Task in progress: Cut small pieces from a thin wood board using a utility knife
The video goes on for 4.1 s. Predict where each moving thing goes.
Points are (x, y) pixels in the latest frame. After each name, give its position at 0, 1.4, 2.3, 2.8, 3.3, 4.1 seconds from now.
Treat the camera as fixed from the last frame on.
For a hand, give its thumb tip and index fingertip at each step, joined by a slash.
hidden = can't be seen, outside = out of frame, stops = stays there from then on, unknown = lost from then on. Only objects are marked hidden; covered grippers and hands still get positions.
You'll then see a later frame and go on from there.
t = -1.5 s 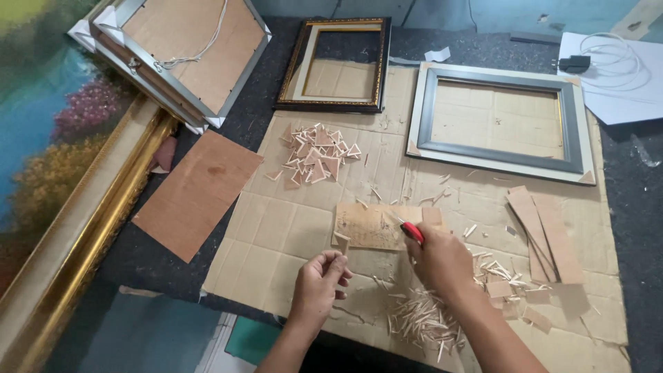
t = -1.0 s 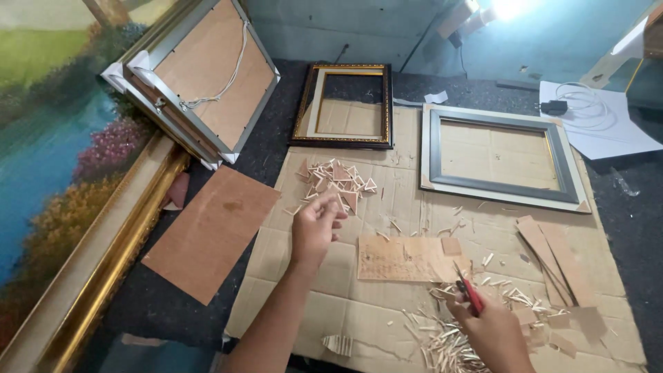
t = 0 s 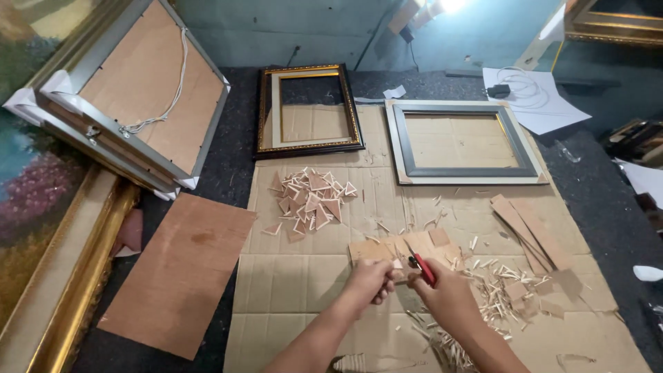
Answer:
red utility knife: (423, 266) (414, 285) (413, 285) (408, 273) (415, 283) (407, 276)
left hand: (392, 264)/(394, 276) (381, 263)/(382, 273) stops

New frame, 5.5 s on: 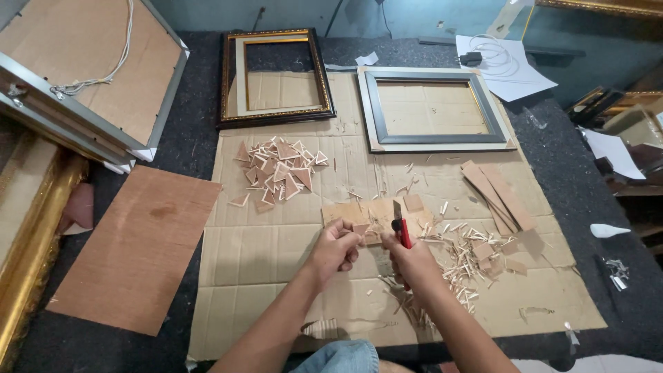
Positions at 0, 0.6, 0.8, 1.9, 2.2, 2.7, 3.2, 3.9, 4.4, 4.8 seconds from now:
red utility knife: (402, 229) (385, 221) (388, 223) (379, 245) (378, 245) (378, 244) stops
left hand: (362, 239)/(358, 233) (364, 226)/(364, 236) (351, 223)/(356, 233) stops
right hand: (380, 238)/(385, 250) (368, 231)/(373, 244) (372, 233)/(375, 245) (374, 246)/(375, 254) (373, 246)/(375, 255) (374, 245)/(378, 254) (367, 240)/(373, 251) (372, 240)/(376, 254) (370, 241)/(378, 255) (368, 239)/(373, 252)

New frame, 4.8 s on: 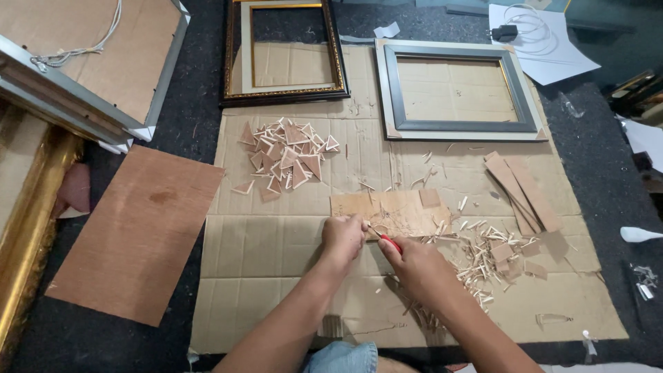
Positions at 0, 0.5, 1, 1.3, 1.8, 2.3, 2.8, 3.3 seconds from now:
red utility knife: (388, 242) (382, 234) (400, 254) (431, 247) (431, 244) (429, 242) (430, 231) (435, 231)
small triangular wood piece: (366, 225) (365, 224) (364, 225) (360, 223) (286, 167) hidden hidden hidden
left hand: (360, 222)/(367, 228) (361, 223)/(369, 230) (357, 225)/(367, 229) (358, 221)/(365, 237) (280, 174)/(296, 171) (304, 228)/(307, 216) (426, 275)/(417, 230) (431, 209)/(437, 176)
right hand: (382, 243)/(386, 254) (375, 233)/(383, 249) (396, 255)/(402, 270) (423, 248)/(427, 233) (423, 246)/(427, 235) (419, 245)/(426, 233) (434, 233)/(431, 259) (442, 235)/(435, 236)

